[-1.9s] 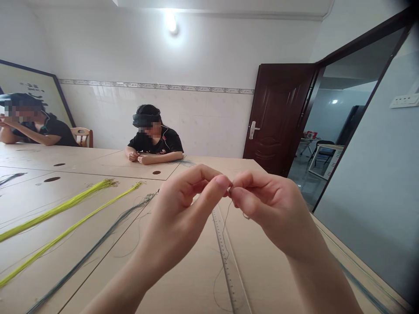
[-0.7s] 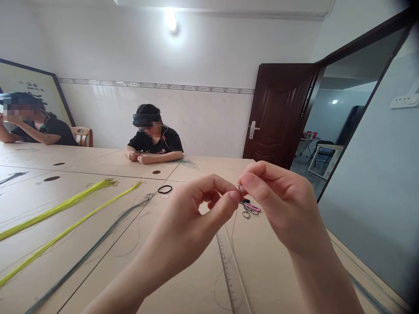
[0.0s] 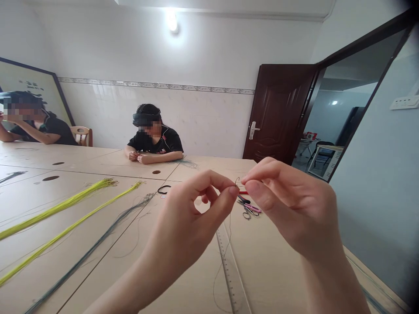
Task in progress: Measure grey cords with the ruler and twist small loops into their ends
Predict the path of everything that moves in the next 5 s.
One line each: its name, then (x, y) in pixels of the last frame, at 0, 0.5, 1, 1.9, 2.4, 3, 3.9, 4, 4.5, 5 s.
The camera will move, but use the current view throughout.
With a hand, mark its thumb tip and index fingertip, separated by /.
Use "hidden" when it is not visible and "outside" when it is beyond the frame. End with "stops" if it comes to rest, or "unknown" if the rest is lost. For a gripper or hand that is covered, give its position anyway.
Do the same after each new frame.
clear plastic ruler: (227, 249) (227, 249) (227, 249) (228, 240) (228, 238) (174, 153) hidden hidden hidden hidden
thin grey cord: (230, 237) (218, 245) (226, 245) hidden hidden (165, 270) (180, 246) (184, 245) (198, 268) (203, 266)
left hand: (234, 189)/(236, 202) (229, 200)/(232, 213) (233, 202)/(237, 216) unknown
right hand: (247, 183)/(245, 190) (238, 199)/(239, 204) (243, 200)/(248, 206) unknown

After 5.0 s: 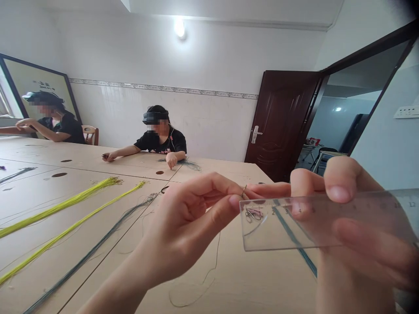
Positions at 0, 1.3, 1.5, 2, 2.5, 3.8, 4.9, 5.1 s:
clear plastic ruler: hidden hidden (372, 208) (269, 219) (207, 225) stops
thin grey cord: (217, 253) (218, 258) (202, 242) (191, 238) (196, 249) (220, 268) (219, 272) (217, 277)
left hand: (244, 194)/(259, 203) (250, 209)/(263, 220) (210, 164)/(220, 174) (190, 163)/(202, 173) (222, 187)/(230, 199) (236, 212)/(242, 224) (238, 212)/(250, 224) (234, 212)/(248, 224)
right hand: (339, 219)/(347, 208) (341, 223)/(346, 211) (333, 184)/(317, 210) unknown

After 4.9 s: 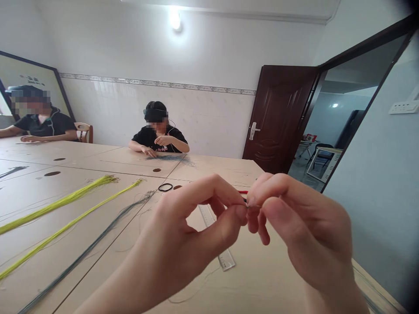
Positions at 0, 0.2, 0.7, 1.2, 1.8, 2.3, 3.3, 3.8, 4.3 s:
thin grey cord: (213, 271) (210, 275) (206, 278) (249, 210) (252, 215) (254, 218) (253, 220) stops
left hand: (233, 208)/(245, 221) (229, 209)/(243, 221) (230, 208)/(241, 223) (231, 212)/(242, 224) (236, 217)/(256, 229) (236, 219)/(253, 232) (239, 218)/(250, 231) (233, 223)/(245, 237) (231, 220)/(244, 231)
right hand: (261, 199)/(252, 220) (256, 195)/(252, 226) (250, 210)/(248, 218) (258, 209)/(249, 215) (262, 212)/(252, 218) (261, 213)/(252, 221) (259, 217)/(249, 221) (258, 220)/(253, 227) (254, 220)/(249, 227)

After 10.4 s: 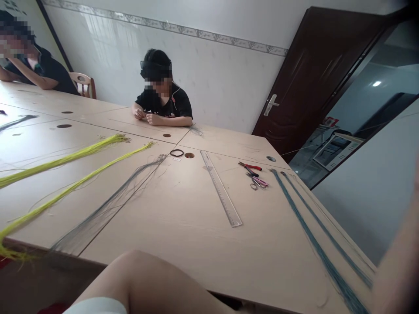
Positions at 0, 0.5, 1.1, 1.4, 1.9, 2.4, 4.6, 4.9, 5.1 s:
clear plastic ruler: (219, 184) (219, 184) (219, 184) (219, 184) (219, 184) (219, 184) (234, 222) (236, 228) (238, 229)
thin grey cord: (214, 197) (265, 141) (325, 214) (317, 213) (310, 214) (307, 213) hidden hidden hidden

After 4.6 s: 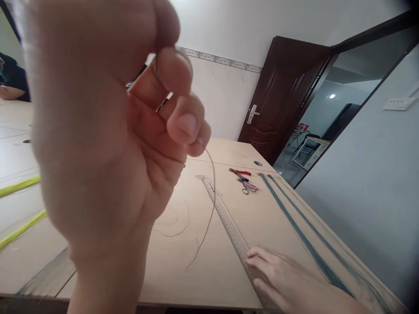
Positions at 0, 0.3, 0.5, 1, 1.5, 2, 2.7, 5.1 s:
clear plastic ruler: (230, 229) (233, 235) (236, 236) (245, 237) hidden hidden hidden (267, 190)
thin grey cord: hidden hidden (238, 206) (278, 222) (318, 229) (346, 213) (348, 228) (292, 207)
right hand: (258, 278)/(247, 272) (261, 287)/(265, 297) unknown

